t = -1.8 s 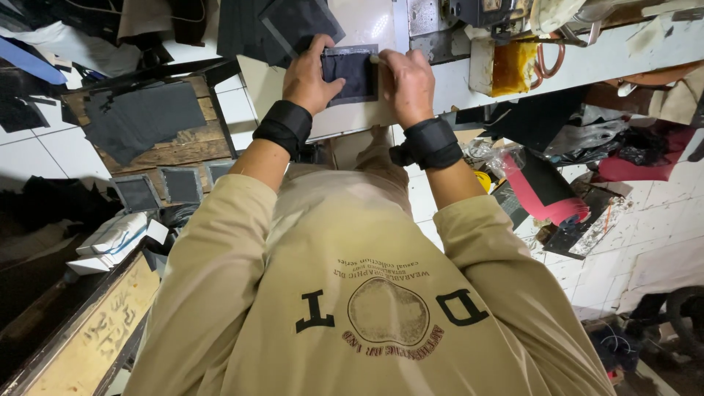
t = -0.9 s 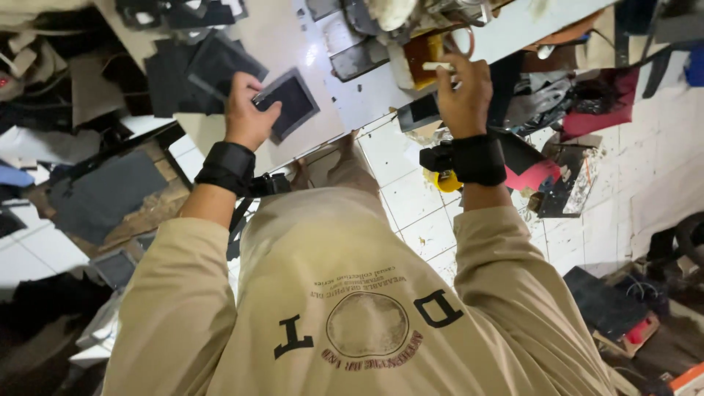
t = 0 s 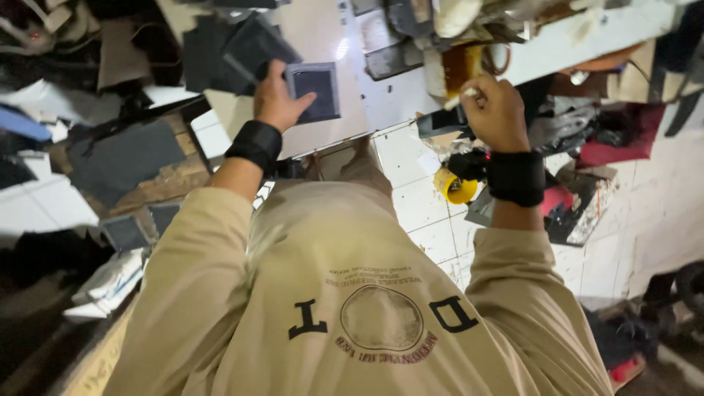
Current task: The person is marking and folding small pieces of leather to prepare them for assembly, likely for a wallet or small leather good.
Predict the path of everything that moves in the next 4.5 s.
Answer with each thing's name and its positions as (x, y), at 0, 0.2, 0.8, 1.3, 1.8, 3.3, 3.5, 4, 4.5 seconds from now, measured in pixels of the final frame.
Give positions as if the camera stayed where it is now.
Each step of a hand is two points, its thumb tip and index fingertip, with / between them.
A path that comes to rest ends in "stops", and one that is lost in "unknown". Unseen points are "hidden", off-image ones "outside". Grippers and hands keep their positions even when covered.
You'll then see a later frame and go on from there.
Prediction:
small white glue brush: (462, 97) (404, 100) (341, 69) (339, 69) (342, 101) (393, 105) (369, 116) (338, 116) (335, 116)
right hand: (465, 93)/(470, 81) (408, 103)/(410, 92) (347, 68)/(349, 61) (344, 69)/(346, 59) (347, 104)/(345, 96) (393, 112)/(393, 103) (378, 120)/(377, 110) (344, 123)/(338, 115) (345, 126)/(336, 118)

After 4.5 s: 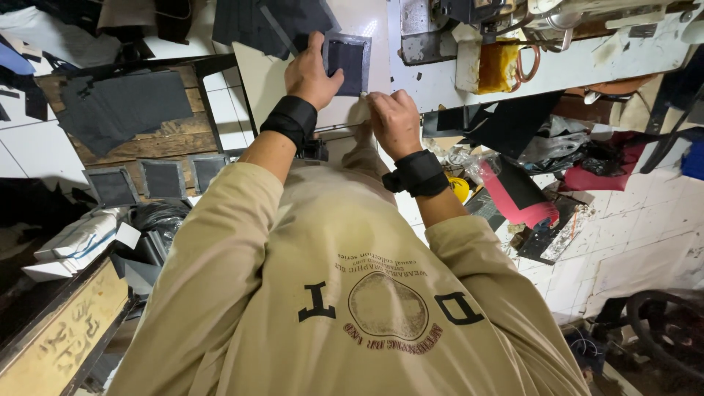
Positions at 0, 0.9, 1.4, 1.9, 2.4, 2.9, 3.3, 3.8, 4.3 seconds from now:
dark leather rectangle with pale glued border: (345, 65) (188, 97) (158, 114) (176, 101) stops
dark leather rectangle with pale glued border: (299, 19) (299, 19) (299, 19) (305, 10) (316, 15) (336, 64) stops
small white glue brush: (366, 97) (392, 97) (391, 99) (500, 77) (504, 56) (504, 59) (516, 78) (387, 46) (365, 28)
left hand: (340, 70)/(320, 39) (177, 107)/(145, 93) (153, 108)/(124, 95) (294, 18)/outside (307, 7)/outside (334, 50)/(332, 32) (334, 57)/(330, 29) stops
right hand: (375, 109)/(367, 98) (396, 103)/(398, 93) (399, 103)/(401, 93) (503, 83)/(513, 74) (506, 60)/(512, 50) (505, 62)/(511, 50) (511, 73)/(519, 62) (393, 45)/(394, 37) (373, 29)/(375, 21)

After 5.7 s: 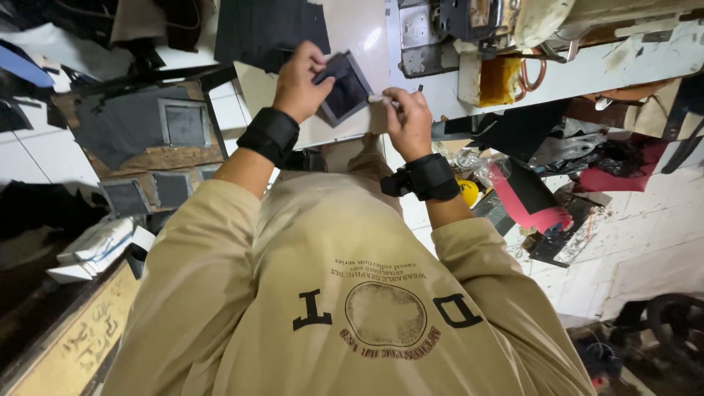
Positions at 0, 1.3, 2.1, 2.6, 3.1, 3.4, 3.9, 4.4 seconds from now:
small white glue brush: (381, 99) (375, 83) (512, 101) (503, 90) (508, 106) (427, 94) (382, 64) (376, 66)
left hand: (333, 79)/(320, 60) (339, 90)/(328, 59) (335, 84)/(320, 63) (335, 91)/(320, 65) (339, 93)/(313, 71) (342, 94)/(316, 73) stops
right hand: (385, 103)/(384, 94) (383, 97)/(375, 83) (513, 106)/(522, 95) (504, 93)/(507, 84) (504, 107)/(514, 96) (434, 95)/(436, 85) (387, 64)/(390, 58) (381, 68)/(383, 58)

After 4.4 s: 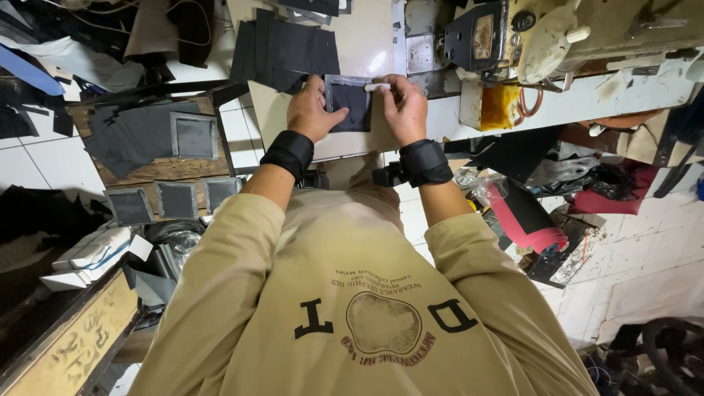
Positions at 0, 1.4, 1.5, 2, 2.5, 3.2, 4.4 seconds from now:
dark leather rectangle with pale glued border: (349, 105) (349, 104) (348, 104) (348, 103) (348, 101) (351, 99) (149, 156)
small white glue brush: (377, 87) (376, 130) (375, 130) (374, 132) (382, 132) (413, 146) (372, 146)
left hand: (347, 112)/(322, 93) (349, 113)/(324, 92) (349, 113)/(324, 93) (349, 112)/(323, 92) (348, 110)/(324, 91) (350, 107)/(327, 88) (143, 171)/(119, 167)
right hand: (382, 89)/(385, 80) (383, 136)/(380, 129) (382, 135)/(380, 129) (383, 142)/(376, 134) (392, 144)/(387, 132) (417, 150)/(421, 142) (376, 147)/(379, 141)

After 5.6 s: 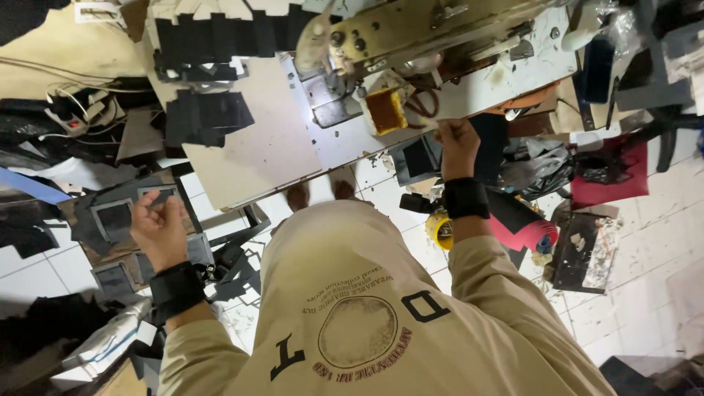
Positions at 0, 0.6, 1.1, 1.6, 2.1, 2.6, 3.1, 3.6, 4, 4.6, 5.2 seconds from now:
small white glue brush: (431, 124) (432, 107) hidden hidden hidden hidden hidden (427, 82) stops
left hand: (172, 199)/(159, 194) (181, 208)/(168, 203) (187, 212)/(174, 207) (188, 213)/(176, 207) (194, 201)/(182, 196) (197, 196)/(184, 189) (196, 186)/(183, 177) (188, 168)/(178, 159) (184, 169)/(175, 159) (179, 172)/(171, 163) (171, 158)/(164, 148)
right hand: (442, 122)/(442, 123) (429, 110)/(427, 98) (415, 107)/(420, 91) (411, 111)/(416, 95) (412, 112)/(416, 98) (415, 116)/(419, 105) (428, 123)/(430, 125) (407, 150)/(405, 153) (396, 155)/(395, 156) (378, 154)/(378, 156) (370, 154)/(371, 155)

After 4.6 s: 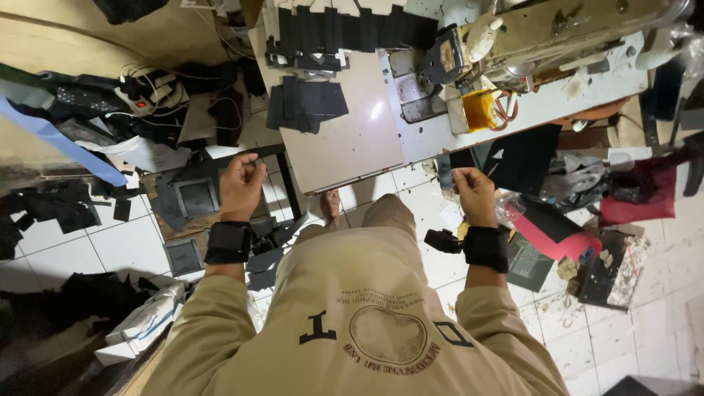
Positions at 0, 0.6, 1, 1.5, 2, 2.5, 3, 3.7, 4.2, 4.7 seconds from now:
left hand: (263, 166)/(256, 157) (258, 152)/(252, 142) (247, 186)/(241, 177) (256, 178)/(250, 168) (265, 172)/(259, 160) (284, 187)/(277, 172) (305, 176)/(293, 150) (298, 177)/(291, 144) (304, 192)/(296, 154) (307, 198)/(303, 158)
right hand: (455, 172)/(453, 174) (449, 172)/(448, 173) (437, 157)/(435, 159) (440, 160)/(438, 162) (443, 169)/(441, 169) (408, 149)/(407, 149) (376, 131)/(378, 129) (370, 121)/(371, 119) (378, 132)/(376, 124) (383, 132)/(383, 130)

